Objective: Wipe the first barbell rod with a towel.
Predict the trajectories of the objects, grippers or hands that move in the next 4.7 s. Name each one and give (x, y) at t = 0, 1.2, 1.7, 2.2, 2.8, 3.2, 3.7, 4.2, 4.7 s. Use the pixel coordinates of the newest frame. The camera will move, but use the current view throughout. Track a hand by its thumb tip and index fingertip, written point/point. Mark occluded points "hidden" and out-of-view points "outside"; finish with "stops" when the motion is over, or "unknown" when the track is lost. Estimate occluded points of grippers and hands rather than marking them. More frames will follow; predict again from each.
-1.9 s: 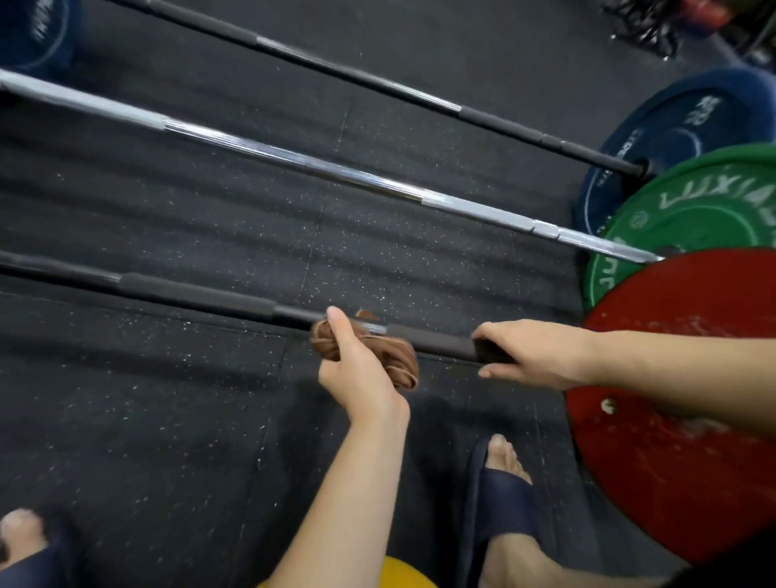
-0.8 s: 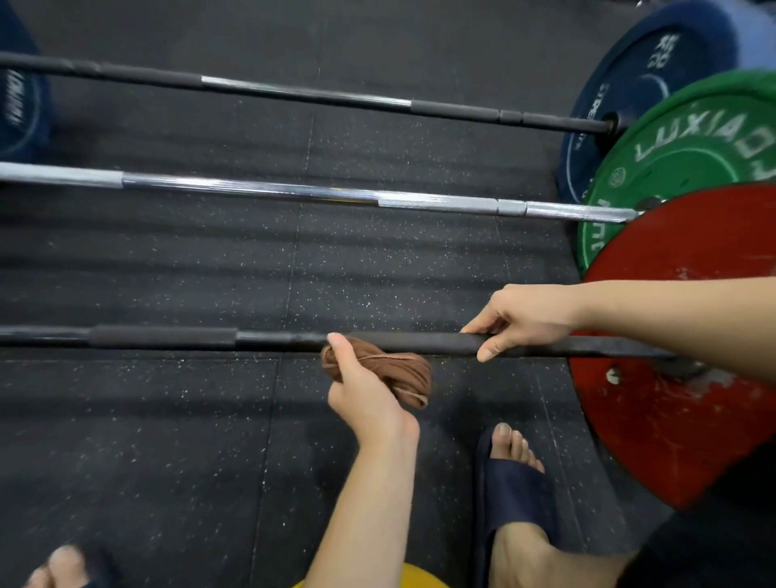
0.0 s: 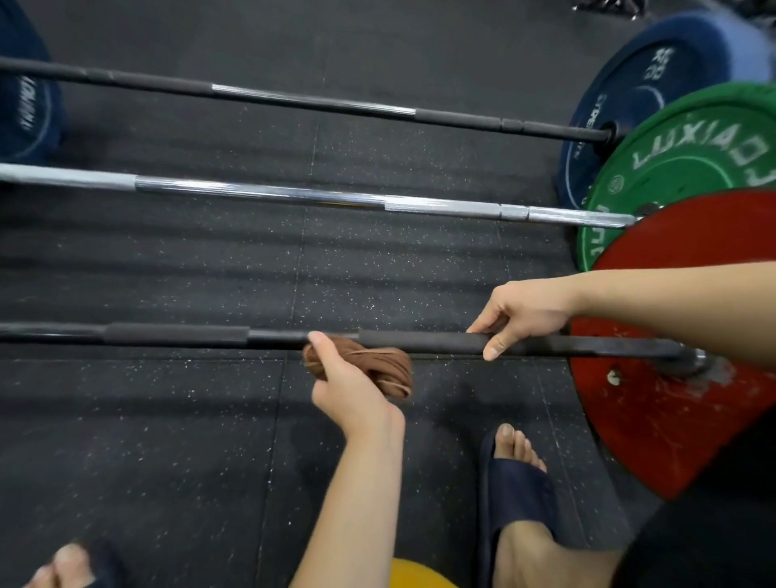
brown towel: (366, 365) (441, 377) (402, 366) (445, 371) (510, 370) (514, 364) (571, 370) (524, 368) (576, 377)
left hand: (317, 330)/(344, 348) (401, 331)/(422, 343) (356, 328)/(383, 344) (403, 330)/(427, 348) (464, 329)/(483, 347) (477, 316)/(488, 334) (535, 319)/(548, 347) (485, 326)/(497, 349) (537, 327)/(560, 350)
right hand: (484, 357)/(467, 345) (487, 363)/(466, 343) (487, 364)/(477, 346) (532, 361)/(536, 346) (532, 357)/(528, 347) (613, 356)/(602, 345) (626, 354)/(631, 340) (616, 355)/(617, 342) (620, 351)/(613, 337)

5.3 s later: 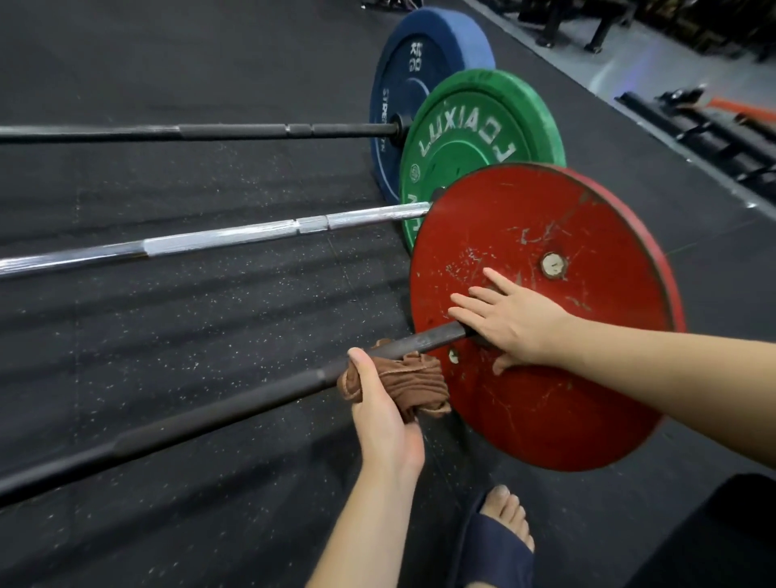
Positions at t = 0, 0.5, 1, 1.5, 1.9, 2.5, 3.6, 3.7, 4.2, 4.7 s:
brown towel: (400, 381) (414, 385) (465, 370) (449, 367) (453, 382) (470, 366) (437, 298) (439, 300) (445, 315) (444, 321)
left hand: (355, 346)/(386, 353) (365, 352)/(400, 359) (430, 327)/(454, 342) (416, 332)/(438, 340) (419, 342)/(461, 356) (441, 322)/(467, 335) (480, 299)/(457, 304) (483, 308)/(453, 315) (478, 335)/(451, 336) (470, 344)/(445, 339)
right hand: (484, 370)/(450, 303) (478, 345)/(463, 283) (481, 326)/(458, 274) (480, 338)/(458, 273) (479, 348)/(459, 273) (485, 315)/(454, 273) (514, 278)/(511, 198) stops

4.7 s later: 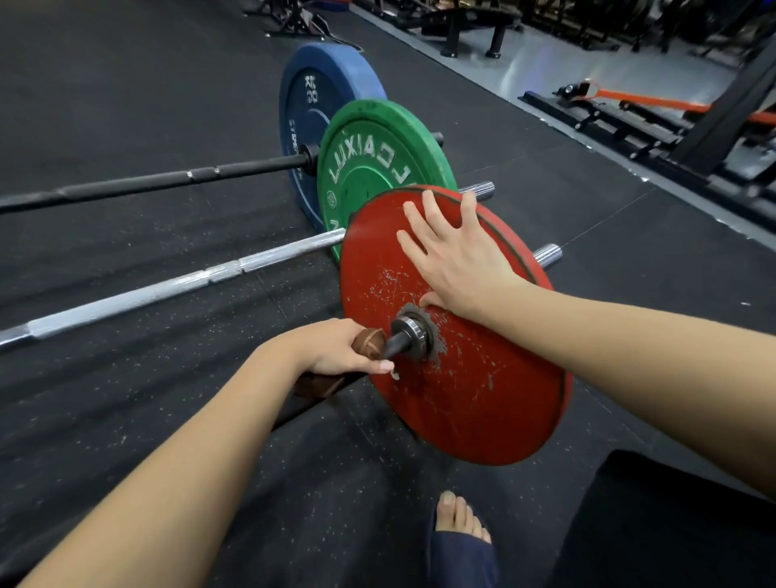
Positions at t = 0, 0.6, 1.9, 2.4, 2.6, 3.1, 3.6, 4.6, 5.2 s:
brown towel: (366, 347) (326, 360) (322, 362) (278, 384) (268, 390) (323, 369) (194, 440) (128, 485) (99, 498)
left hand: (394, 365)/(372, 363) (360, 375)/(334, 386) (354, 381)/(331, 387) (312, 398)/(293, 404) (303, 402)/(276, 413) (352, 383)/(340, 378) (230, 457)/(222, 441) (175, 495)/(179, 475) (142, 519)/(167, 459)
right hand: (420, 293)/(403, 217) (413, 303)/(401, 220) (418, 304)/(405, 222) (418, 311)/(407, 229) (381, 350)/(363, 298) (402, 356)/(359, 331) (338, 405)/(294, 349) (227, 500)/(223, 431) (224, 487)/(268, 440)

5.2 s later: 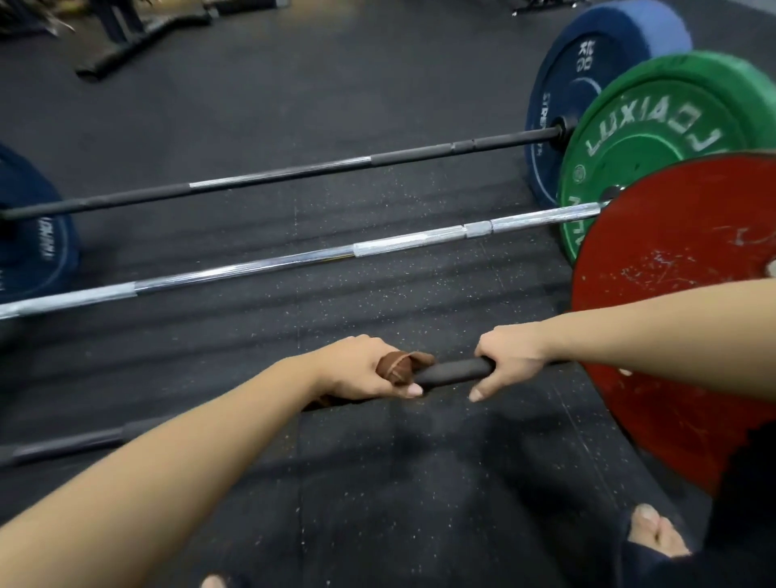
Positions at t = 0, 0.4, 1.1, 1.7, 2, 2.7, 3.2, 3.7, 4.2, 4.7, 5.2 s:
brown towel: (396, 367) (344, 386) (331, 386) (281, 397) (315, 388) (245, 399) (152, 412) (201, 410) (130, 415) (115, 421) (102, 427)
left hand: (423, 391)/(435, 359) (365, 408)/(366, 383) (344, 406)/(338, 386) (299, 412)/(307, 387) (331, 407)/(332, 383) (263, 410)/(274, 389) (173, 418)/(194, 401) (216, 425)/(227, 408) (150, 420)/(133, 423) (129, 427)/(137, 417) (119, 429)/(127, 423)
right hand: (468, 399)/(499, 378) (427, 414)/(444, 376) (362, 412)/(401, 378) (360, 403)/(404, 374) (363, 403)/(402, 376) (282, 431)/(323, 390) (269, 430)/(313, 393) (267, 424)/(312, 394) (265, 425)/(314, 396) (245, 439)/(296, 396) (191, 433)/(224, 410)

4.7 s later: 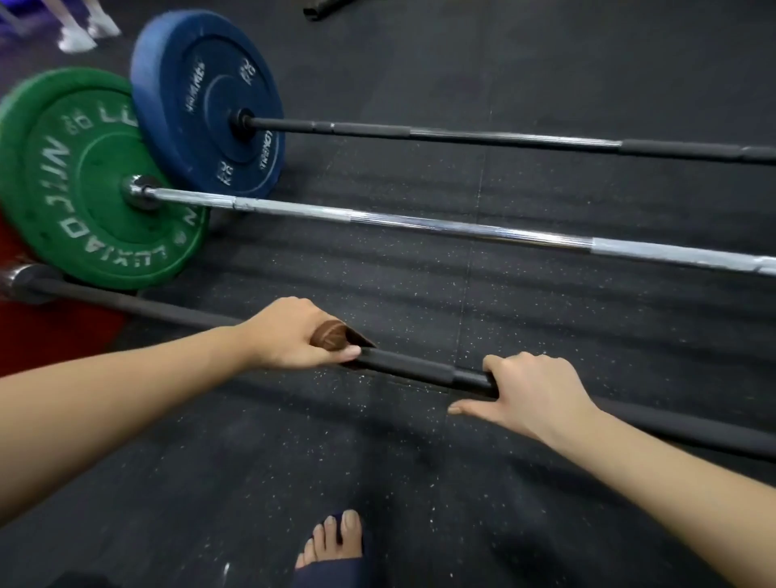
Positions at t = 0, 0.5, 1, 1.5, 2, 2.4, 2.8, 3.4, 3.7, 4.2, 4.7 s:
brown towel: (333, 337) (322, 338) (285, 311) (326, 324) (317, 331) (296, 318) (281, 318) (199, 301) (213, 310) (182, 297) (190, 304)
left hand: (356, 351)/(339, 339) (344, 348)/(332, 342) (316, 319)/(276, 328) (355, 331)/(305, 337) (338, 336)/(312, 340) (316, 322)/(297, 332) (309, 318)/(278, 330) (221, 292)/(216, 310) (235, 294)/(221, 321) (204, 287)/(191, 307) (212, 294)/(209, 310)
right hand: (447, 407)/(500, 384) (383, 375)/(413, 365) (391, 374)/(414, 369) (392, 373)/(413, 368) (396, 373)/(416, 369) (396, 373)/(417, 370) (392, 369)/(414, 368) (286, 367)/(327, 331) (284, 353)/(316, 348) (284, 350)/(315, 350) (279, 348)/(313, 348)

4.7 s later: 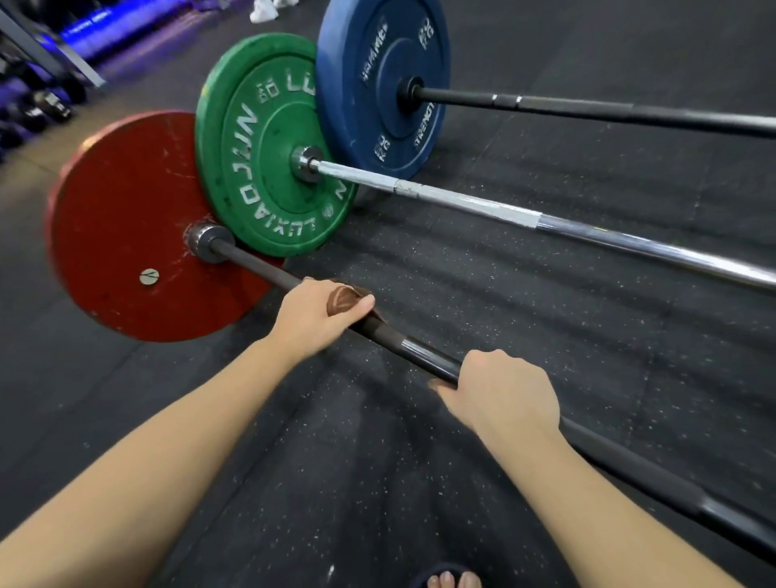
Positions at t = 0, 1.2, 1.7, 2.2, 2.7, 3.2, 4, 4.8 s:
brown towel: (347, 301) (316, 305) (346, 297) (310, 282) (365, 307) (314, 294) (291, 270) (268, 288)
left hand: (372, 296)/(361, 307) (340, 261)/(310, 298) (366, 280)/(344, 312) (333, 264)/(313, 283) (388, 293)/(342, 317) (338, 249)/(305, 282) (311, 261)/(297, 288) (279, 243)/(268, 261)

